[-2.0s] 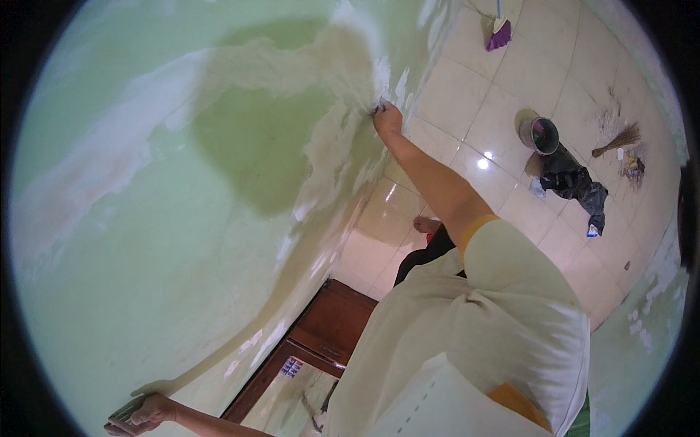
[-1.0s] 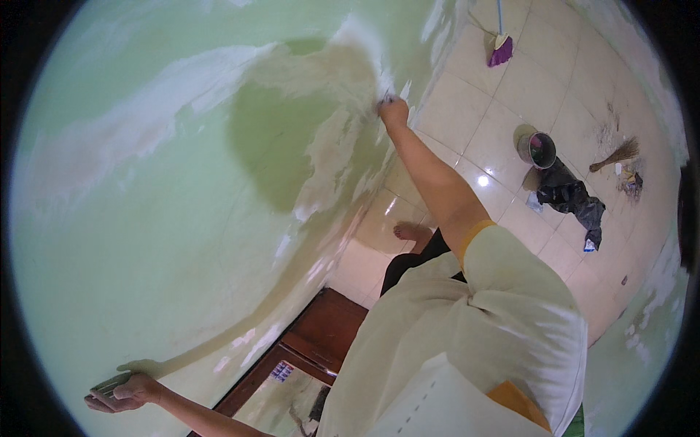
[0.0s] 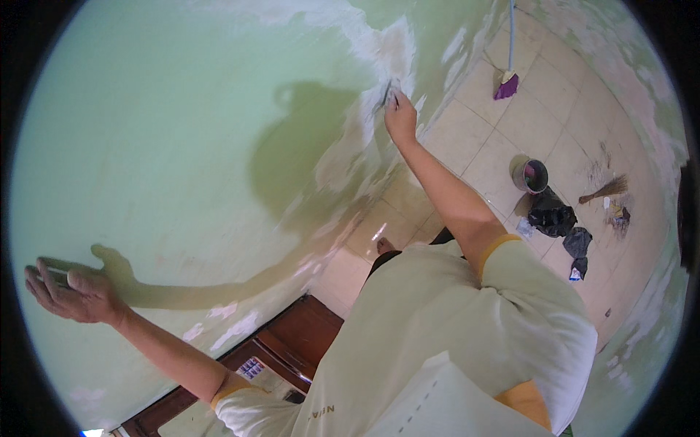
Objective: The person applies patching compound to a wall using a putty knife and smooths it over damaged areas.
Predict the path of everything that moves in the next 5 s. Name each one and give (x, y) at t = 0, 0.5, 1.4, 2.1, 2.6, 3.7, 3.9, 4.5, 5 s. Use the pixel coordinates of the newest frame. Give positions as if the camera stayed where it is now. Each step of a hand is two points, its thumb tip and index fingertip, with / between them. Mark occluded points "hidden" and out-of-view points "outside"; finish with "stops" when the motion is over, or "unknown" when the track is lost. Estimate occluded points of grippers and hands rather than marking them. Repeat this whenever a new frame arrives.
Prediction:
folded gray sandpaper: (392, 90) (377, 78) (345, 121) (356, 106) (360, 104) (350, 113) (320, 166) (332, 143) (322, 160)
left hand: (68, 274)/(39, 253) (159, 344)/(148, 318) (147, 334)/(151, 316) (150, 335)/(153, 317) (148, 332)/(152, 314) stops
right hand: (394, 98)/(395, 90) (372, 86)/(375, 81) (339, 126)/(344, 131) (352, 111)/(353, 117) (354, 110)/(354, 117) (344, 119)/(346, 123) (316, 166)/(320, 168) (330, 143)/(334, 145) (318, 161)/(324, 159)

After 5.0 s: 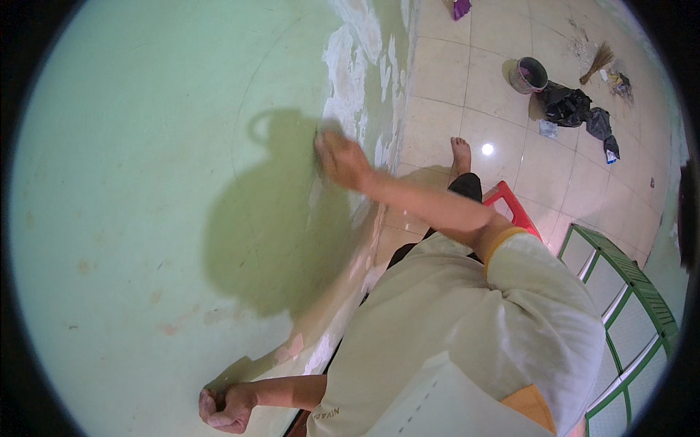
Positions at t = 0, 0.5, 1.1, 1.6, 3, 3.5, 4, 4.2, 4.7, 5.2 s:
folded gray sandpaper: (326, 132) (325, 152) (328, 92) (328, 83) (360, 43) (345, 34) (341, 38) (370, 59) (495, 64) (471, 65)
left hand: (208, 419)/(206, 397) (206, 420)/(206, 397) (206, 421)/(206, 396) (206, 419)/(205, 397) (141, 370)/(121, 373) (146, 366)/(130, 375) (150, 367)/(136, 375) (143, 369)/(128, 380) (277, 269)/(265, 256) (445, 131)/(462, 133)
right hand: (322, 134)/(327, 130) (320, 154)/(326, 150) (325, 102)/(330, 106) (322, 95)/(330, 100) (356, 30)/(355, 38) (348, 29)/(347, 39) (344, 41)/(344, 48) (368, 51)/(367, 55) (500, 47)/(501, 54) (471, 47)/(464, 51)

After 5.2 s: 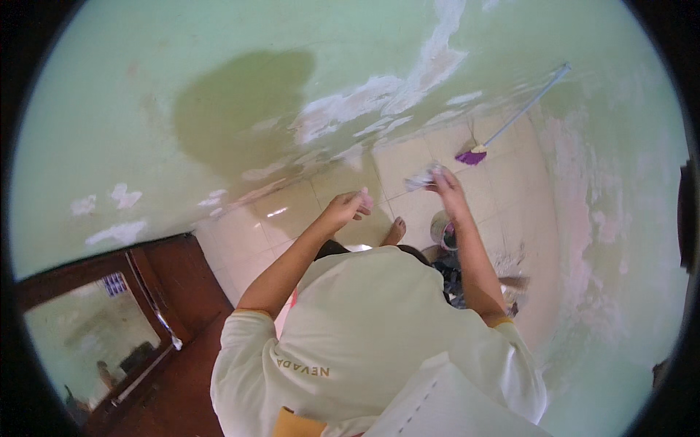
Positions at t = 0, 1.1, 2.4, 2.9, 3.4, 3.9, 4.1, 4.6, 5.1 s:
folded gray sandpaper: (421, 179) (385, 123) (381, 88) (362, 108) (351, 119) (351, 115) (381, 79) (390, 75) (390, 75)
left hand: (361, 188)/(368, 202) (386, 123)/(377, 122) (387, 84)/(386, 87) (362, 105)/(365, 107) (354, 112)/(353, 114) (355, 110)/(354, 113) (394, 78)/(388, 81) (402, 73)/(392, 76) (405, 73)/(396, 74)
right hand: (434, 172)/(428, 169) (508, 85)/(504, 89) outside stops

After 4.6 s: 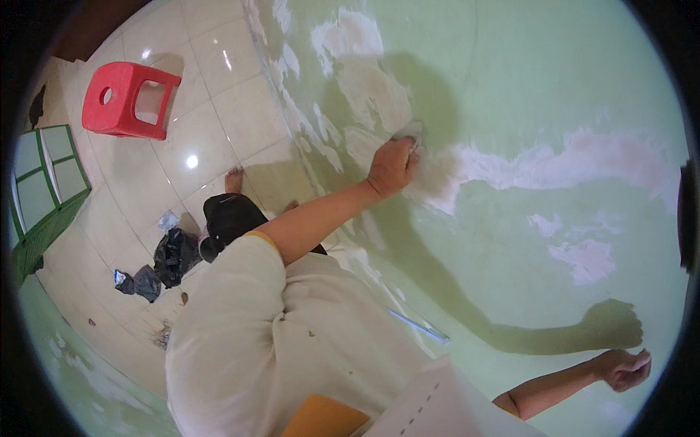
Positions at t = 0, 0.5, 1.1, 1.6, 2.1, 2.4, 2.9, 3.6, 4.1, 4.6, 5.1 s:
folded gray sandpaper: (411, 134) (411, 135) (371, 117) (358, 116) (353, 107) (363, 111) (334, 87) (348, 59) (319, 49) (325, 60) (322, 50)
left hand: (415, 148)/(408, 138) (416, 152)/(411, 143) (376, 122)/(371, 120) (366, 118)/(361, 117) (360, 112)/(356, 113) (365, 109)/(360, 111) (337, 82)/(336, 88) (350, 58)/(348, 64) (319, 42)/(318, 46) (326, 58)/(325, 66) (322, 44)/(325, 56)
right hand: (646, 357)/(645, 350) (657, 336)/(652, 333) (659, 333)/(654, 333) (659, 337)/(654, 336) (659, 337)/(655, 335) (657, 340)/(651, 340) (660, 335)/(655, 336) (654, 344)/(648, 345) (657, 343)/(651, 346) (657, 335)/(652, 341) (657, 334)/(652, 338)

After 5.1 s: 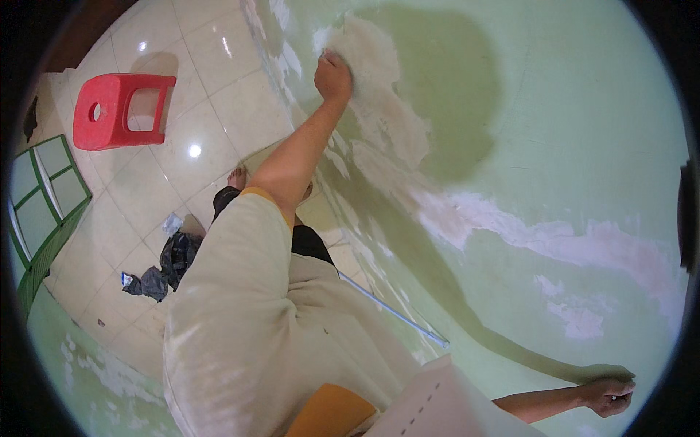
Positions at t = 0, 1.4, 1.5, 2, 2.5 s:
folded gray sandpaper: (330, 56) (354, 77) (330, 47) (335, 54) (362, 96)
left hand: (331, 50)/(333, 62) (352, 70)/(351, 80) (325, 40)/(327, 54) (334, 51)/(331, 60) (369, 99)/(366, 105)

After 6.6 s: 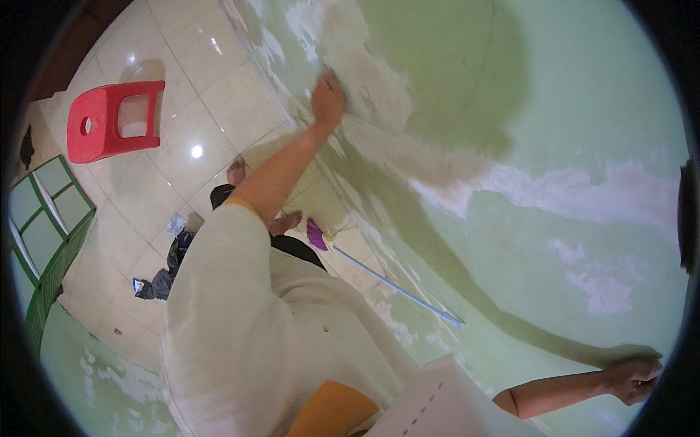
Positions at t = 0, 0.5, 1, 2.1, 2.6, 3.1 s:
folded gray sandpaper: (329, 74) (322, 29) (423, 111) (373, 0) (338, 2) (310, 14)
left hand: (332, 73)/(333, 85) (325, 27)/(326, 32) (420, 119)/(417, 109) (375, 9)/(369, 8) (339, 6)/(336, 5) (310, 8)/(311, 15)

